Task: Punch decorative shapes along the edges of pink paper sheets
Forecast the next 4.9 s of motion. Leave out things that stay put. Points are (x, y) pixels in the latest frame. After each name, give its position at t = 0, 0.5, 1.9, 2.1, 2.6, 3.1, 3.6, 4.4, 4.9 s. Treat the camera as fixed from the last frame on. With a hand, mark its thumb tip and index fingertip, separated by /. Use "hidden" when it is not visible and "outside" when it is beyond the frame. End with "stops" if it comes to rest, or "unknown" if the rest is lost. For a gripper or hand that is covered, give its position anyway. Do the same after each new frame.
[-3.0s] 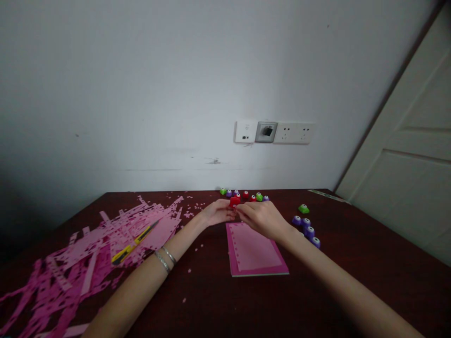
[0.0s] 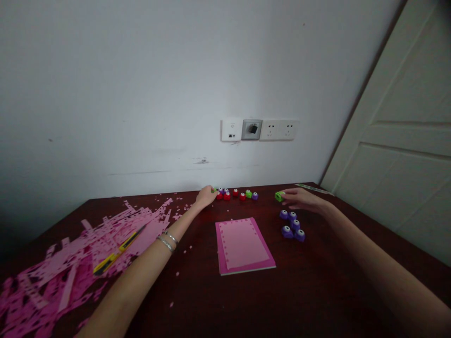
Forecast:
green craft punch: (280, 196) (256, 206) (244, 198) stops
purple craft punch: (284, 215) (284, 215) (284, 215) (283, 219) (270, 203) (245, 222) (233, 216) stops
purple craft punch: (292, 217) (292, 217) (292, 217) (291, 217) (291, 204) (265, 208) (258, 205) stops
left hand: (218, 192)/(216, 194) (227, 201)/(227, 204) (271, 212)/(272, 215) (283, 224)/(277, 216) (270, 209)/(272, 207) (236, 223)/(251, 217) (231, 221)/(242, 212) (233, 219)/(237, 212) (232, 219)/(236, 214)
right hand: (281, 197)/(277, 197) (255, 207)/(253, 205) (289, 220)/(288, 216) (290, 219)/(287, 216) (296, 206)/(286, 199) (268, 209)/(260, 205) (256, 206)/(252, 202) (233, 207)/(240, 225) (233, 210)/(238, 218)

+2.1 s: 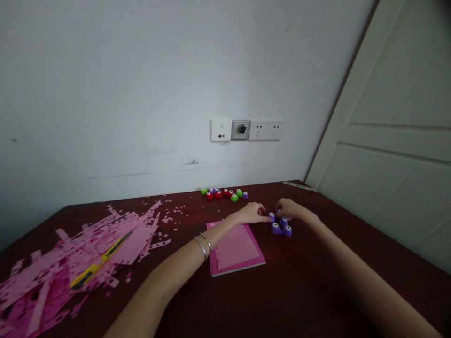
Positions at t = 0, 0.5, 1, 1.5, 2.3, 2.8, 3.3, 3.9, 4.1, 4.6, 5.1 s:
purple craft punch: (271, 217) (259, 202) (234, 221) (223, 217) (223, 215) (223, 214) (221, 212) (220, 207) (218, 210) (217, 214) (220, 211)
purple craft punch: (279, 214) (279, 202) (254, 207) (248, 204) stops
left hand: (272, 222)/(266, 214) (259, 207)/(261, 205) (227, 223)/(241, 216) (222, 222)/(232, 212) (223, 219)/(228, 212) (223, 220)/(227, 214) (221, 216)/(226, 211) (217, 208)/(222, 202) (215, 210)/(222, 203) (217, 211)/(220, 205) (222, 206)/(222, 204)
right hand: (279, 216)/(276, 214) (283, 203)/(274, 198) (258, 208)/(250, 204) (246, 205)/(242, 201) (223, 208)/(230, 225) (224, 210)/(228, 218) (225, 203)/(224, 221) (220, 217)/(218, 208) (223, 207)/(219, 212) (219, 212)/(222, 216) (224, 210)/(226, 216)

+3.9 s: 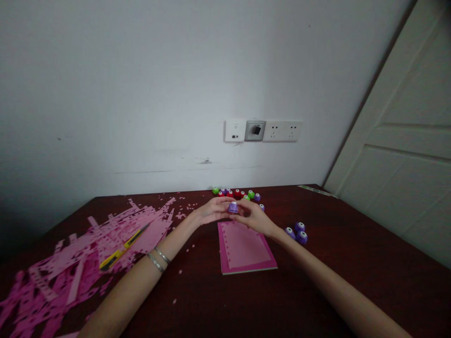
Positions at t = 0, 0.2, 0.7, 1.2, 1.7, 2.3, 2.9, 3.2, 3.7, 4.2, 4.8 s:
left hand: (229, 208)/(234, 202) (227, 210)/(234, 203) (228, 211)/(231, 205) (234, 206)/(234, 204) (235, 202)/(236, 202) (232, 196)/(238, 198) (239, 206)/(239, 216) (237, 205)/(237, 218) (237, 205)/(234, 221) (238, 205)/(230, 220) (235, 207)/(229, 220)
right hand: (232, 217)/(230, 208) (236, 207)/(231, 212) (230, 212)/(233, 216) (235, 210)/(237, 216) (238, 203)/(241, 213) (242, 201)/(240, 205) (239, 216)/(237, 217) (239, 204)/(240, 221) (237, 203)/(238, 224) (237, 202)/(242, 219) (236, 205)/(243, 221)

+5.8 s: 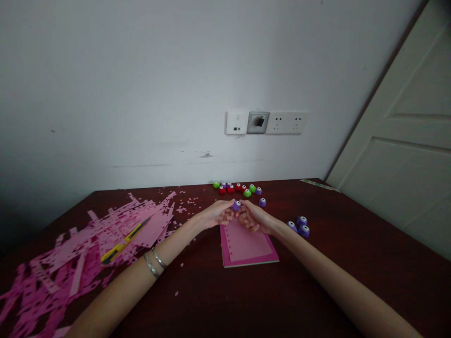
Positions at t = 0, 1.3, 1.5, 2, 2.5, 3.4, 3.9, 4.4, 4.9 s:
purple craft punch: (237, 206) (240, 210) (242, 208) (266, 206) (268, 222) (262, 233) stops
light pink paper sheet with punched edges: (247, 238) (247, 238) (247, 238) (247, 238) (245, 236) (241, 234) stops
left hand: (236, 200)/(237, 211) (241, 200)/(240, 206) (240, 201)/(241, 207) (250, 265)/(252, 242) (243, 258)/(246, 252) unknown
right hand: (240, 199)/(239, 216) (245, 217)/(239, 209) (248, 215)/(243, 209) (267, 214)/(263, 209) (271, 229)/(269, 227) (265, 237)/(261, 233) stops

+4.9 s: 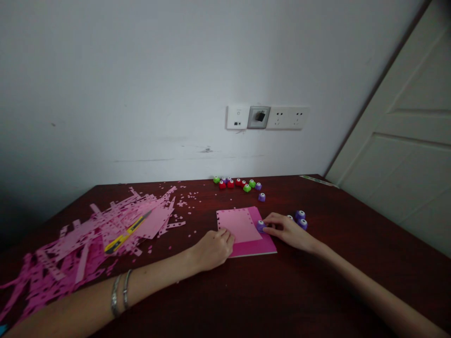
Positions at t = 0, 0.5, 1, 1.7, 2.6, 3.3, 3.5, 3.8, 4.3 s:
light pink paper sheet with punched edges: (238, 226) (238, 227) (239, 229) (240, 230) (242, 232) stops
left hand: (230, 246)/(233, 241) (231, 246)/(233, 241) (231, 247)/(235, 242) (236, 250)/(240, 245) (247, 249)/(249, 231) (262, 226)/(254, 233) (261, 228)/(256, 233) (260, 228)/(256, 233) (257, 232)/(256, 232)
right hand: (263, 229)/(259, 227) (263, 230)/(260, 228) (264, 234)/(260, 230) (266, 233)/(261, 227) (265, 232)/(260, 227) (261, 222)/(270, 235) (260, 222)/(275, 238) (258, 223)/(282, 237) (259, 224)/(277, 240)

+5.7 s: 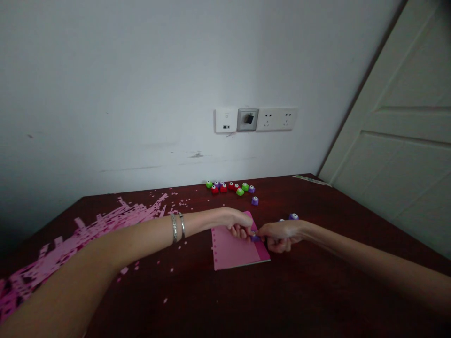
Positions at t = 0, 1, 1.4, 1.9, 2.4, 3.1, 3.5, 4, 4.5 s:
purple craft punch: (256, 238) (253, 234) (254, 235) (259, 226) (262, 230) (259, 228) (260, 233) stops
light pink paper sheet with punched edges: (235, 244) (235, 244) (233, 240) (233, 239) (232, 240) (229, 234) (229, 232) stops
left hand: (257, 239)/(250, 239) (247, 223)/(240, 226) (251, 257)/(248, 227) (250, 253)/(247, 226) (249, 268)/(248, 240) (243, 251)/(248, 255) (241, 248)/(245, 251) (240, 248)/(244, 250) (239, 246)/(242, 247)
right hand: (253, 235)/(275, 244) (259, 234)/(259, 230) (256, 239)/(250, 233) (261, 232)/(257, 227) (266, 236)/(260, 230) (266, 227)/(261, 234) (266, 241)/(257, 234) (266, 246)/(257, 237) (265, 240)/(255, 237)

